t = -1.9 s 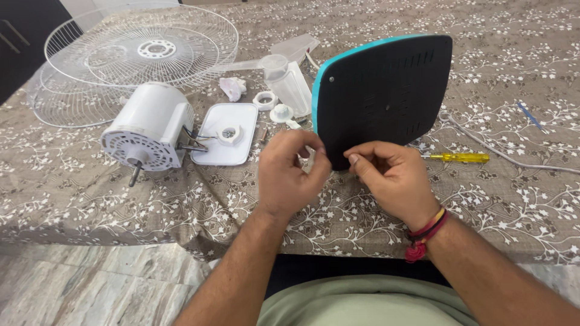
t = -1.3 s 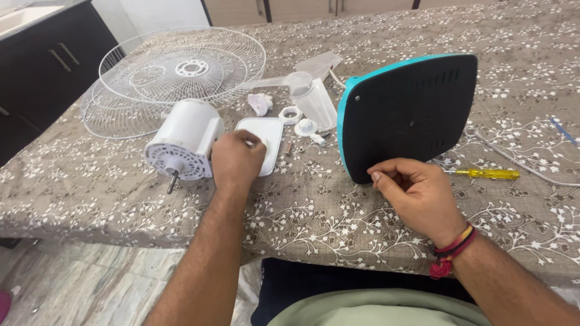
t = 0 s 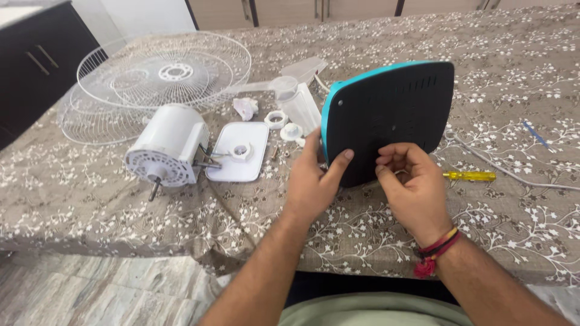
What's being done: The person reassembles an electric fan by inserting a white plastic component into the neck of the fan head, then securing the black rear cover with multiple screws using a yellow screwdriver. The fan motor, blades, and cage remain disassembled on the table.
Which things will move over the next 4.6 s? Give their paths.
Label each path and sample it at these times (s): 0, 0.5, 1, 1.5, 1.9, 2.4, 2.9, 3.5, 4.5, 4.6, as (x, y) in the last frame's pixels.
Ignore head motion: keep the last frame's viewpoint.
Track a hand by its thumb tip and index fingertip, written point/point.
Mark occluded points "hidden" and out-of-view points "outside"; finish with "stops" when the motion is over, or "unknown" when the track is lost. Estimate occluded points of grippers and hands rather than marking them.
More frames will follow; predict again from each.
black and teal fan base: (390, 122) (381, 131) (380, 109) (375, 115) (376, 116) (381, 116) stops
yellow screwdriver: (466, 176) (466, 176) (466, 176) (447, 179) (466, 162) (384, 200) (392, 203) stops
small silver screw: (340, 103) (340, 103) (340, 103) (340, 103) (340, 103) (340, 103) (352, 190) stops
left hand: (347, 153)/(327, 129) (337, 169)/(315, 131) (329, 148)/(316, 133) (330, 162)/(329, 144) (343, 173)/(328, 165) (343, 171)/(333, 171) (344, 179)/(330, 171) stops
right hand: (380, 167)/(381, 155) (389, 177)/(399, 182) (395, 169)/(410, 163) (451, 181)/(450, 158) (472, 169)/(470, 162) (381, 205)/(376, 195) (385, 204)/(388, 201) (380, 207)/(382, 201) stops

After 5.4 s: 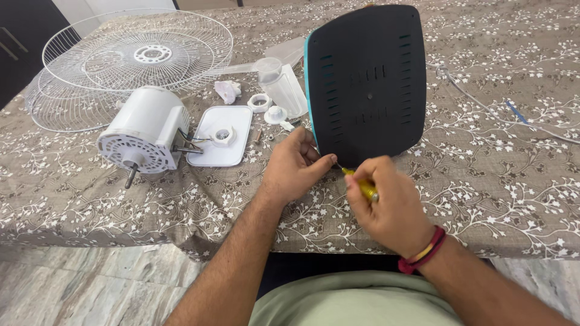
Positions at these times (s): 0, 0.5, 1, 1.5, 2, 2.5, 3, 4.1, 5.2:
yellow screwdriver: (363, 185) (367, 172) (364, 176) (368, 172) (366, 180) (368, 168) (368, 168) (364, 168) (370, 172)
left hand: (332, 159)/(318, 148) (334, 161)/(317, 152) (334, 158)/(317, 150) (334, 147)/(314, 156) stops
right hand: (348, 181)/(362, 174) (355, 168)/(364, 171) (353, 174)/(369, 156) (362, 159)/(371, 163) (353, 176)/(364, 169) (359, 155)/(369, 152) (357, 171)/(369, 159) (349, 169)/(362, 164) (355, 174)/(366, 169)

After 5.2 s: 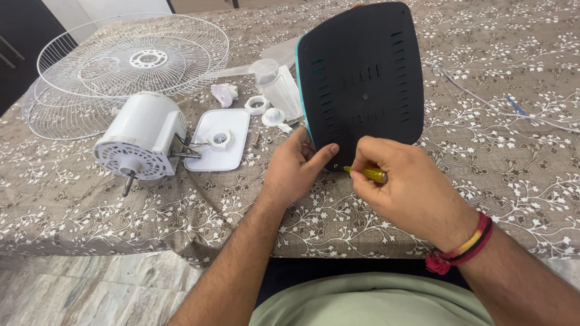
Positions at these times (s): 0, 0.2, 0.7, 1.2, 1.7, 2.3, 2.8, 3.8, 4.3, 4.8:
yellow screwdriver: (368, 173) (374, 160) (374, 161) (372, 167) (406, 159) (416, 158) stops
right hand: (354, 175)/(365, 170) (362, 164)/(367, 162) (361, 162)/(373, 160) (366, 177)/(367, 171) (405, 164)/(406, 159) (354, 169)/(358, 159) (340, 167)/(346, 166) (342, 168)/(345, 165) (341, 168)/(350, 165) (339, 169)/(346, 161)

